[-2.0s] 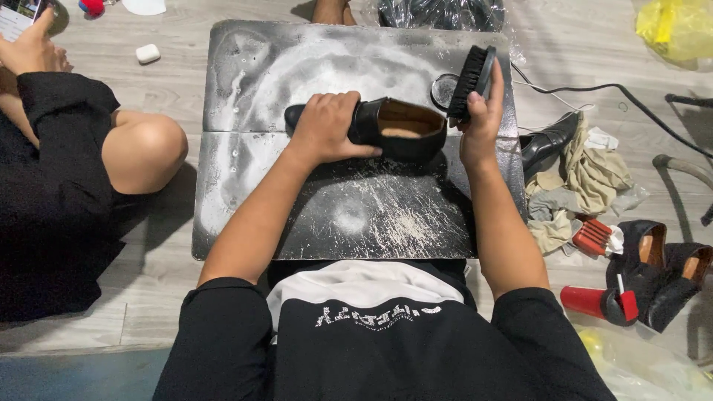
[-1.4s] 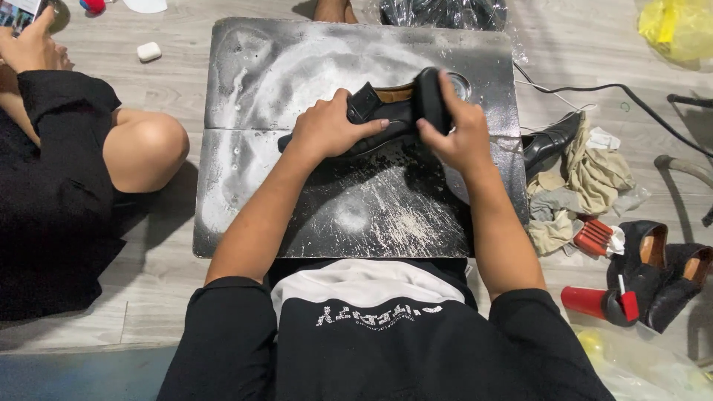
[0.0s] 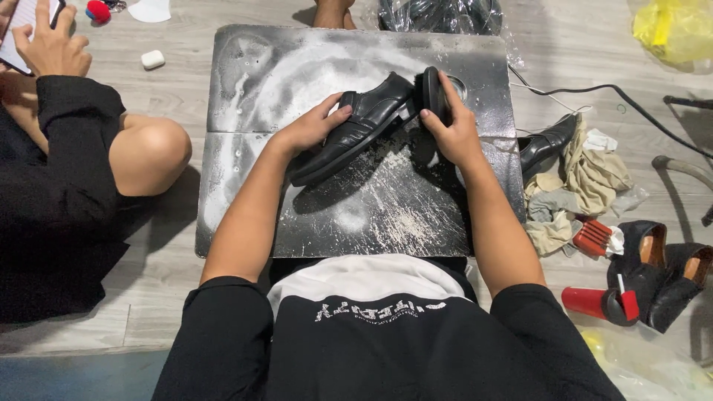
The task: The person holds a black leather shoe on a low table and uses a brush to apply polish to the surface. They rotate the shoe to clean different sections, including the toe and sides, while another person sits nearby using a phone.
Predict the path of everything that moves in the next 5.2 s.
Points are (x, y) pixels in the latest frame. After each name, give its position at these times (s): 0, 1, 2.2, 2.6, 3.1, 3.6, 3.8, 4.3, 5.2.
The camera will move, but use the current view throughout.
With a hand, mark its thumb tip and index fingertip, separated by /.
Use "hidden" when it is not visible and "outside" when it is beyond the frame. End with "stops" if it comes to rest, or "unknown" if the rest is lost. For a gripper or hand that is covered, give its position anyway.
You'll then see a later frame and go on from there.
black leather shoe: (356, 128) (354, 128) (352, 139) (352, 140) (352, 140) (353, 142) stops
black shoe brush: (432, 96) (429, 95) (422, 109) (422, 110) (423, 108) (426, 112) (426, 112) (427, 113) (431, 108)
left hand: (347, 109)/(348, 96) (347, 109)/(346, 128) (352, 121)/(340, 118) (358, 125)/(343, 121) stops
right hand: (423, 117)/(439, 72) (424, 121)/(437, 71) (408, 134)/(419, 84) (409, 131)/(422, 82) (411, 130)/(424, 81) (413, 132)/(426, 84) (413, 133)/(425, 85) (415, 134)/(427, 87) (423, 125)/(432, 89)

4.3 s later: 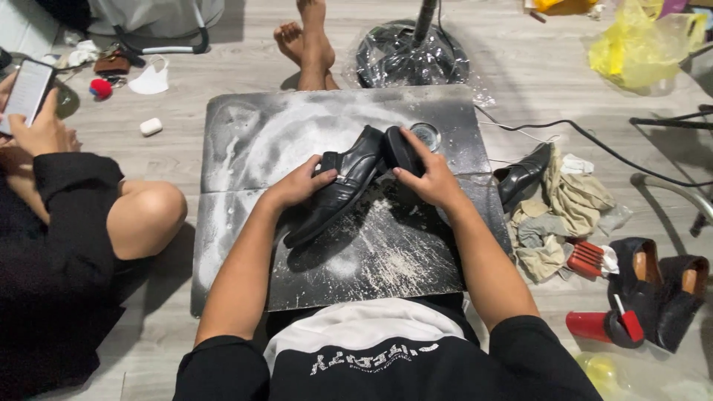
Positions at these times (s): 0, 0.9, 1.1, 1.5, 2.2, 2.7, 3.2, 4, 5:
black shoe brush: (402, 153) (406, 148) (393, 158) (387, 158) stops
right hand: (394, 172)/(400, 130) (400, 164)/(404, 131) (387, 183)/(389, 141) (381, 185)/(382, 140) (384, 178)/(388, 131) (384, 181)/(385, 133) (381, 178)/(388, 130) stops

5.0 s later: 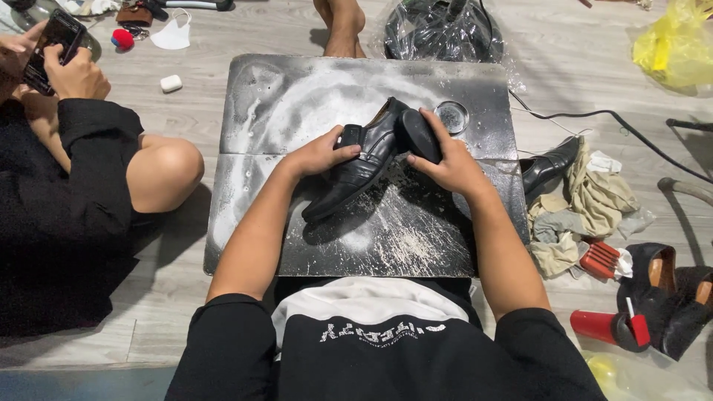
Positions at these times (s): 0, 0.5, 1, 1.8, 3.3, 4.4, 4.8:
black leather shoe: (359, 162) (357, 161) (358, 163) (361, 161) (367, 174) (363, 167) (360, 171)
black shoe brush: (419, 135) (419, 134) (424, 132) (427, 129) (421, 130) (395, 148) (390, 148)
left hand: (362, 148)/(350, 142) (363, 148)/(352, 144) (361, 148)/(350, 144) (365, 148)/(353, 144) (365, 157)/(353, 153) (356, 125)/(362, 133) (357, 123)/(351, 156)
right hand: (406, 161)/(418, 110) (407, 158)/(420, 107) (410, 156)/(424, 109) (411, 152)/(428, 106) (412, 141)/(421, 112) (373, 161)/(378, 132) (367, 161)/(372, 139)

